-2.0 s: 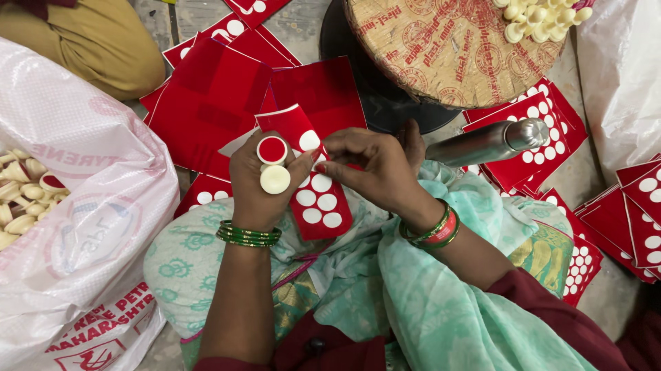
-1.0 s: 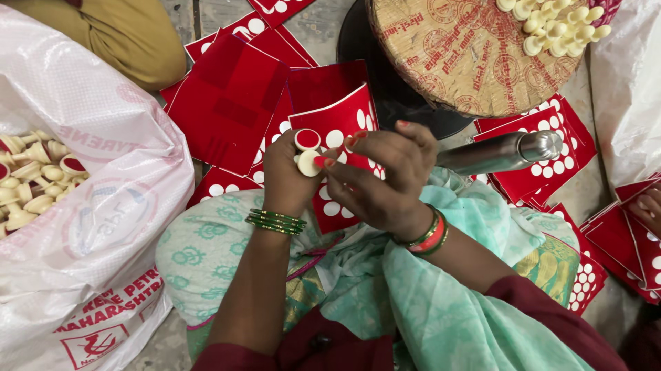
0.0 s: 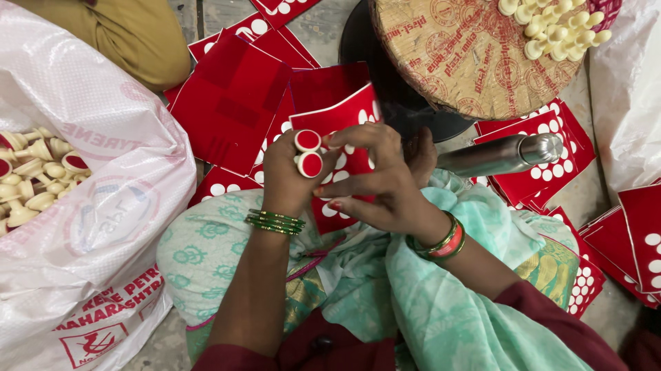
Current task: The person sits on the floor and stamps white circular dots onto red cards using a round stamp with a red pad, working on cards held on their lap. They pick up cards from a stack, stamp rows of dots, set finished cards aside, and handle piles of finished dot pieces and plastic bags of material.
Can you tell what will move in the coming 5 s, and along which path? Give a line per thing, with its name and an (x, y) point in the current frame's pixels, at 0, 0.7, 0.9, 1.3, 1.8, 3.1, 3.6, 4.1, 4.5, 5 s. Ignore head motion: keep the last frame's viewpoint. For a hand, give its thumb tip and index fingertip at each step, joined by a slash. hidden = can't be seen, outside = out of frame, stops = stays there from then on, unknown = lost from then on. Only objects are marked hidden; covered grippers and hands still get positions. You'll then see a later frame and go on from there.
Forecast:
red sticker sheet with white dots: (339, 153) (357, 188) (365, 188) (369, 156) (371, 140) (369, 130) (377, 116) (373, 112) (361, 112) (366, 146)
pair of cream chess pawns: (308, 153) (320, 168) (317, 167) (117, 146) hidden hidden hidden hidden hidden hidden
pair of cream chess pawns: hidden hidden hidden hidden hidden (518, 44) (303, 125) (315, 131) (309, 130) (302, 140)
left hand: (337, 150)/(322, 145) (353, 173)/(338, 165) (353, 176)/(338, 163) (117, 114)/(126, 104) (180, 143)/(162, 98) (347, 126)/(349, 113) (309, 122)/(332, 108) (332, 117)/(346, 112) (332, 123)/(326, 139) (350, 140)/(315, 162)
right hand: (329, 206)/(324, 186) (357, 154)/(361, 107) (368, 137)/(360, 128) (417, 111)/(404, 117) (445, 89)/(427, 93) (501, 53)/(505, 42) (325, 133)/(320, 121) (328, 159)/(331, 141) (415, 98)/(436, 79) (414, 101)/(422, 100)

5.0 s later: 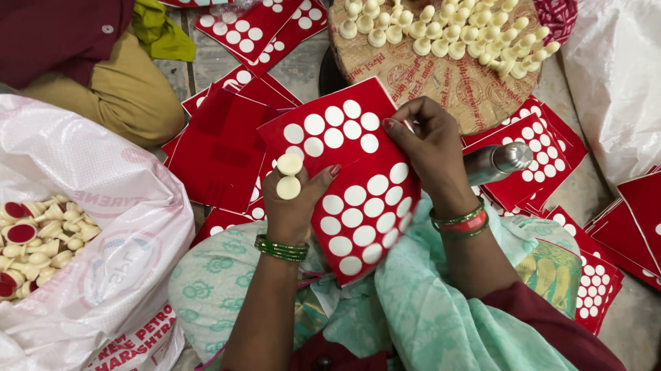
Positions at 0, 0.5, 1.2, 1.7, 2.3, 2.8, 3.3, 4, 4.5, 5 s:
red sticker sheet with white dots: (349, 173) (327, 184) (327, 189) (331, 192) (336, 197) (337, 201) (338, 200) (335, 193) (348, 201) (350, 198)
pair of cream chess pawns: (289, 175) (287, 177) (293, 177) (308, 187) (322, 193) (324, 192) (324, 192) (307, 189) stops
left hand: (334, 170)/(303, 194) (334, 178)/(298, 195) (330, 176)/(307, 193) (345, 188)/(337, 183) (343, 194)/(343, 184) (344, 195)/(339, 185) (344, 196)/(339, 186) (335, 188)/(324, 190) (345, 195)/(344, 177) (335, 196)/(327, 189)
right hand: (389, 127)/(396, 124) (351, 181)/(348, 142) (347, 182)/(339, 162) (374, 172)/(368, 166) (343, 187)/(349, 178) (339, 188)/(345, 185) (337, 194)/(339, 185) (328, 235)/(313, 188) (369, 158)/(371, 131) (371, 146)/(376, 134)

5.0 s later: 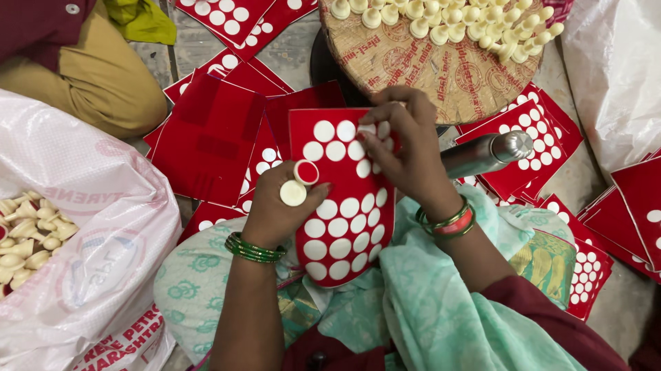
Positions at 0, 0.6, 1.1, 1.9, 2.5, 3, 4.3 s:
red sticker sheet with white dots: (344, 191) (338, 195) (335, 203) (338, 190) (340, 191) (339, 191) (317, 162)
pair of cream chess pawns: (299, 182) (289, 185) (301, 185) (311, 179) (315, 180) (315, 179) (265, 165)
left hand: (329, 188)/(320, 181) (326, 184)/(321, 175) (329, 185)/(324, 176) (334, 181)/(327, 174) (335, 181)/(330, 176) (333, 191)/(327, 174) (302, 164)/(289, 166)
right hand: (365, 135)/(371, 123) (336, 190)/(332, 163) (349, 172)/(343, 168) (316, 201)/(316, 201) (314, 196)/(319, 200) (312, 201)/(319, 196) (318, 238)/(313, 191)

